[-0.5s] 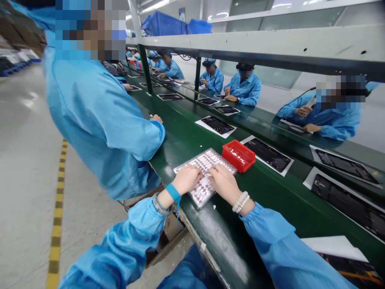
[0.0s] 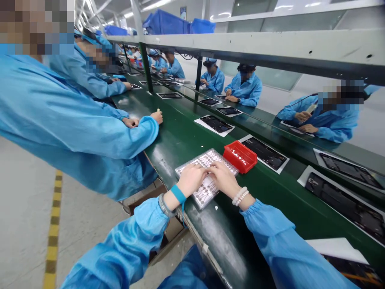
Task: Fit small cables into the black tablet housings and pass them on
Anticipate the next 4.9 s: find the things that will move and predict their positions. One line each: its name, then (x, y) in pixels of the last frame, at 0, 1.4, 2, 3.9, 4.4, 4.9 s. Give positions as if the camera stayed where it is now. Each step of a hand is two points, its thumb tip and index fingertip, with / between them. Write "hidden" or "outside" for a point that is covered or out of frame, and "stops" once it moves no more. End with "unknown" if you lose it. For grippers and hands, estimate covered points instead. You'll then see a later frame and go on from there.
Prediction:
black tablet housing on white sheet: (352, 273) (352, 273) outside (365, 223) (366, 210) (366, 210)
small thin cable: (207, 170) (224, 183) outside hidden hidden hidden
left hand: (206, 173)/(205, 175) (216, 185)/(222, 181) outside unknown
right hand: (210, 173)/(206, 173) (224, 185)/(228, 192) outside outside unknown

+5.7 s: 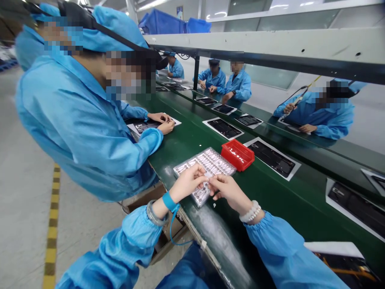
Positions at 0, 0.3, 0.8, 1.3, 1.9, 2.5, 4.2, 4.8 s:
black tablet housing on white sheet: (346, 271) (346, 271) (346, 271) (346, 271) (346, 271) outside outside (366, 205)
small thin cable: (208, 178) (210, 178) (209, 177) (234, 189) (311, 285) outside hidden hidden
left hand: (206, 177)/(204, 176) (207, 178)/(208, 179) (206, 177)/(209, 178) (228, 191)/(230, 190) (309, 286)/outside outside unknown
right hand: (207, 179)/(210, 186) (210, 175)/(212, 183) (210, 175)/(211, 184) (237, 184)/(237, 193) (315, 286)/outside outside outside unknown

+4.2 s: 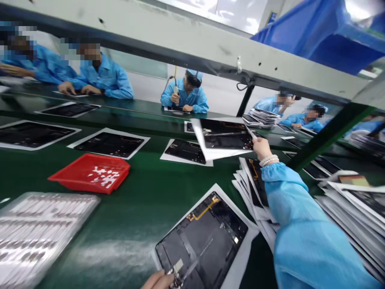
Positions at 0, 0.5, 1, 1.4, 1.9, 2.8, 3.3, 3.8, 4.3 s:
black tablet housing on white sheet: (226, 135) (211, 157) stops
black tablet housing on white sheet: (202, 241) (202, 241) (202, 241) (202, 241) (202, 241) (202, 241) (202, 241) (199, 249) (198, 249)
small thin cable: hidden hidden hidden outside outside outside outside (238, 239) (235, 235)

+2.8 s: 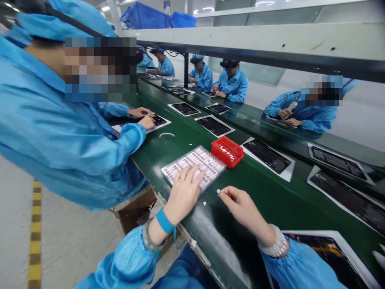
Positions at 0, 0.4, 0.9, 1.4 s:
black tablet housing on white sheet: (322, 261) (322, 261) (316, 275) (312, 274)
small thin cable: (203, 174) (280, 276) outside outside
left hand: (199, 183)/(207, 175) (280, 276)/(275, 279) outside outside
right hand: (220, 194)/(222, 203) (287, 277)/outside outside outside

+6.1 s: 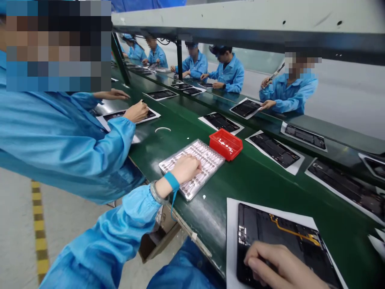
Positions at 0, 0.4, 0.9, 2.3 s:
small thin cable: hidden hidden (198, 162) (202, 170)

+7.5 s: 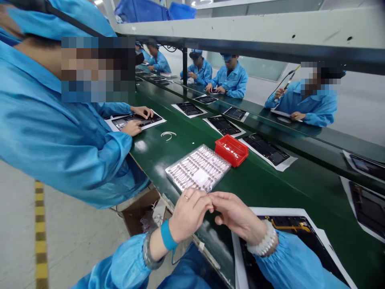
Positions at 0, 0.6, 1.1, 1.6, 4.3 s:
black tablet housing on white sheet: (368, 209) (368, 209) (368, 209) (368, 209) (364, 285)
small thin cable: (211, 201) (207, 188) (231, 204) (328, 260) hidden
left hand: (207, 203)/(210, 206) (204, 187)/(206, 188) (224, 202)/(228, 196) (291, 262)/(291, 248) (290, 274)/(289, 249)
right hand: (208, 196)/(208, 203) (210, 193)/(202, 192) (231, 205)/(229, 209) (332, 263)/(333, 276) outside

